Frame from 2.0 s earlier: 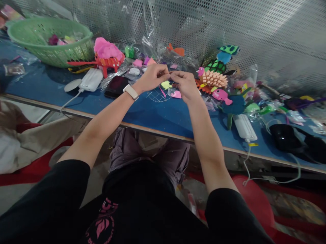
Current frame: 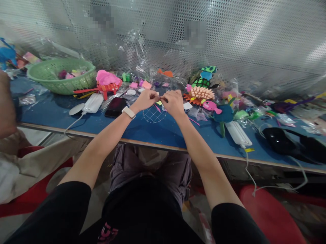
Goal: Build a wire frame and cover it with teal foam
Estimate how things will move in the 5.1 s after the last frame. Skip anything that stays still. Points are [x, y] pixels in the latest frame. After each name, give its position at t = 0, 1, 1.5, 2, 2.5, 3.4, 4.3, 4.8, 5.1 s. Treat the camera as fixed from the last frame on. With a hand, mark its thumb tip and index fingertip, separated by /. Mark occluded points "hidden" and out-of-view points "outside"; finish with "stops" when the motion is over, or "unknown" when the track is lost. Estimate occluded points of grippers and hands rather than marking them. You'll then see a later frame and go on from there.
round wire grid frame: [154, 111] [155, 110] [157, 110] [157, 107] [165, 98] [168, 96] [164, 112] [162, 114] [161, 113]
left hand: [159, 98]/[152, 103] [159, 98]/[154, 101] [160, 97]/[155, 101] [161, 97]/[156, 100] [161, 94]/[159, 95] [156, 91]/[157, 95] [163, 95]/[156, 100] [163, 99]/[158, 102] [159, 100]/[160, 100]
right hand: [162, 98]/[160, 102] [161, 97]/[162, 102] [163, 97]/[162, 99] [164, 94]/[161, 98] [173, 85]/[172, 89] [175, 87]/[175, 88] [162, 94]/[163, 102] [157, 98]/[162, 102] [158, 97]/[162, 102]

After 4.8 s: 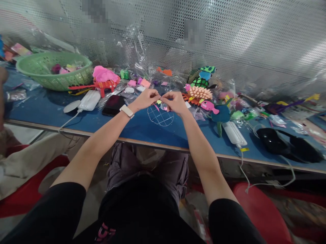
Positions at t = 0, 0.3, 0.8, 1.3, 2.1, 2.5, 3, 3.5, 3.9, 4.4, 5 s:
left hand: [161, 97]/[157, 101] [158, 98]/[159, 98] [157, 95]/[159, 99] [159, 96]/[157, 95] [154, 101]/[159, 98] [154, 101]/[156, 98] [157, 100]/[157, 97] [156, 100]/[156, 98] [156, 97]/[156, 96] [154, 101]/[155, 100] [158, 97]/[159, 100]
right hand: [157, 97]/[161, 101] [157, 96]/[160, 101] [156, 97]/[159, 100] [158, 97]/[159, 100] [157, 99]/[157, 103] [157, 98]/[157, 102] [155, 96]/[157, 101] [155, 98]/[156, 101] [155, 95]/[155, 98] [157, 97]/[157, 101] [157, 94]/[157, 97]

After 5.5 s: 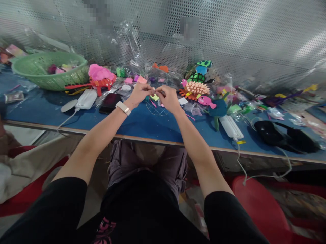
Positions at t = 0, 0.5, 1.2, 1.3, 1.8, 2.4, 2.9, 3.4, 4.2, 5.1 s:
round wire grid frame: [157, 104] [157, 104] [159, 103] [158, 104] [158, 106] [161, 105] [160, 103] [160, 103] [158, 97] [156, 100]
right hand: [153, 91]/[154, 94] [153, 89]/[154, 94] [155, 91]/[153, 94] [155, 91]/[153, 94] [153, 91]/[155, 97] [157, 94]/[155, 97] [155, 93]/[154, 96] [154, 91]/[155, 94] [158, 89]/[159, 84] [158, 88]/[159, 88]

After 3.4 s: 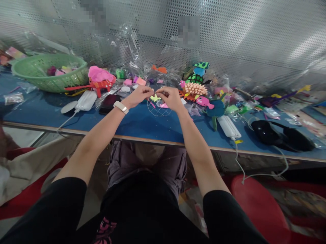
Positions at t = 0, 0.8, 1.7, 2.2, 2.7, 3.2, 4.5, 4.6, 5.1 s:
round wire grid frame: [159, 104] [157, 97] [155, 101] [157, 94] [157, 92] [157, 91] [157, 93] [157, 93] [155, 95]
left hand: [155, 92]/[153, 97] [155, 87]/[150, 94] [156, 90]/[152, 94] [159, 99]/[155, 96] [151, 81]/[154, 92] [148, 81]/[154, 92] [147, 80]/[151, 94] [148, 81]/[150, 94] [146, 80]/[148, 93]
right hand: [153, 92]/[155, 95] [158, 90]/[158, 85] [157, 89]/[158, 89] [162, 84]/[162, 85] [165, 79]/[160, 83] [164, 80]/[160, 84] [164, 82]/[159, 87] [164, 81]/[159, 89] [161, 84]/[160, 92]

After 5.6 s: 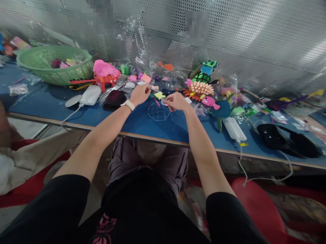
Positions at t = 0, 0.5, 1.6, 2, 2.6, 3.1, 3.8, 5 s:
teal foam clay: [151, 96] [149, 95] [152, 95] [152, 96] [154, 93] [159, 90] [164, 94] [159, 95]
left hand: [149, 90]/[149, 93] [148, 100]/[150, 93] [155, 99]/[157, 92] [151, 102]/[158, 92] [157, 97]/[158, 86] [159, 88]/[158, 88] [158, 93]/[154, 97] [161, 99]/[157, 100]
right hand: [160, 102]/[164, 107] [163, 104]/[166, 108] [165, 104]/[163, 100] [164, 99]/[164, 92] [162, 95]/[166, 89] [158, 91]/[161, 93] [160, 93]/[160, 96] [155, 94]/[160, 99]

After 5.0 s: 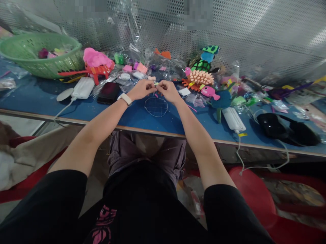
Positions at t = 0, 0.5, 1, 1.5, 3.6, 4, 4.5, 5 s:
left hand: [159, 90]/[154, 92] [154, 89]/[151, 90] [154, 90]/[158, 85] [158, 95]/[157, 85] [161, 89]/[158, 91] [155, 78]/[153, 87] [154, 77]/[156, 84] [155, 78]/[153, 86]
right hand: [152, 84]/[157, 90] [153, 88]/[159, 91] [154, 88]/[159, 89] [153, 83]/[158, 86] [147, 98]/[148, 89] [146, 92]/[148, 79] [147, 93]/[147, 80] [149, 93]/[151, 85]

